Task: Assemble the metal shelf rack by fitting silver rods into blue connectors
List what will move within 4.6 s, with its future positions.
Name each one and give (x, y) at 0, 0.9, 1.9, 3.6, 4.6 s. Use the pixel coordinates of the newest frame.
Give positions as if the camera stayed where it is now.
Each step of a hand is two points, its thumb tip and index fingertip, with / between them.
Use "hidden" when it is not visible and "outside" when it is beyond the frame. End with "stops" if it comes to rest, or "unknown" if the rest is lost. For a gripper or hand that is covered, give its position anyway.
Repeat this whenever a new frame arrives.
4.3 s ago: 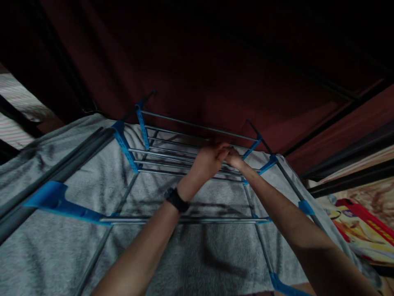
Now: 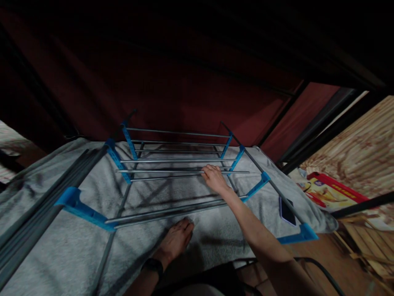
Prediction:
silver metal rod: (188, 172) (183, 171) (166, 192) (175, 165) (179, 151)
left hand: (188, 234)/(195, 230) (187, 233)/(193, 227) (129, 200)/(128, 200) (136, 168)/(138, 174) unknown
right hand: (203, 175)/(201, 175) (205, 185)/(204, 186) (202, 185)/(197, 184) (211, 161)/(203, 154) (190, 155)/(185, 150)

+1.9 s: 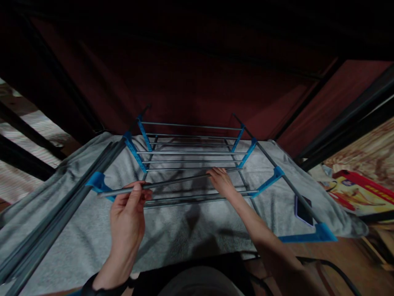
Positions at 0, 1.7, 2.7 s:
silver metal rod: (175, 181) (183, 156) (188, 143)
left hand: (142, 185)/(141, 185) (148, 158)/(150, 163) unknown
right hand: (211, 177)/(206, 175) (220, 153)/(212, 146) (199, 147)/(194, 142)

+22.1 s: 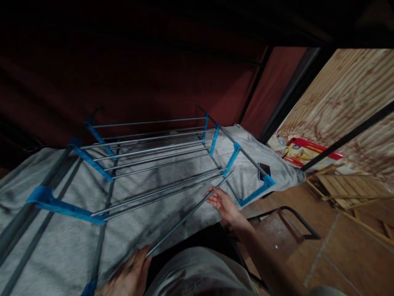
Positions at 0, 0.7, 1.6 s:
silver metal rod: (174, 229) (165, 211) (160, 198)
right hand: (213, 189)/(210, 190) (208, 175)/(207, 177) (205, 179)/(204, 179)

